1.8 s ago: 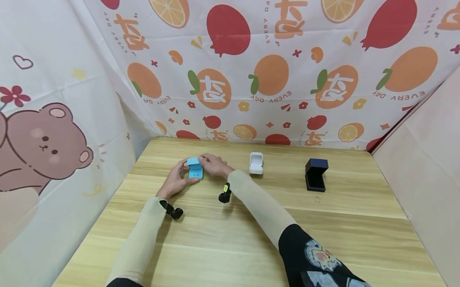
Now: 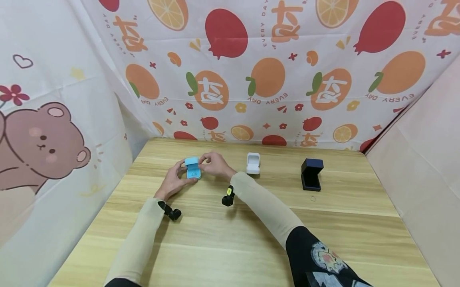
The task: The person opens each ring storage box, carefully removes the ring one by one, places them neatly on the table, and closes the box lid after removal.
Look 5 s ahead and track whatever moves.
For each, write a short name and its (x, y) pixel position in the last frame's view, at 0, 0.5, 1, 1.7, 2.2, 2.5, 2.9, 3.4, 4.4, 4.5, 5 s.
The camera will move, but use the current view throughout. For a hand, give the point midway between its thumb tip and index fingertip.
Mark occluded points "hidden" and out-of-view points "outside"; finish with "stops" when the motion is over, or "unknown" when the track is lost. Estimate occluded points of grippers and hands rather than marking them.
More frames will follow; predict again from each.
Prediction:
right hand: (186, 166) (185, 171) (183, 173) (183, 175) (182, 175) (181, 175) (182, 175) (182, 175) (182, 171) stops

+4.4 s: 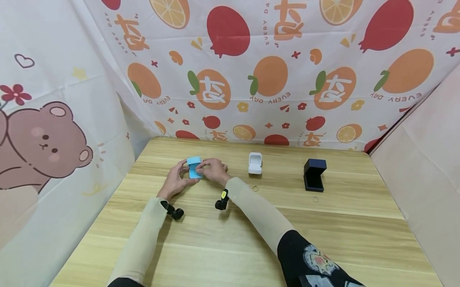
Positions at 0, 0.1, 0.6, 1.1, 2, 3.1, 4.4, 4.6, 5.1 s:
small thin metal ring: hidden hidden hidden hidden (199, 168) (199, 178) (198, 188) stops
right hand: (184, 170) (184, 170) (184, 169) (185, 167) (187, 168) (186, 180) (186, 187) stops

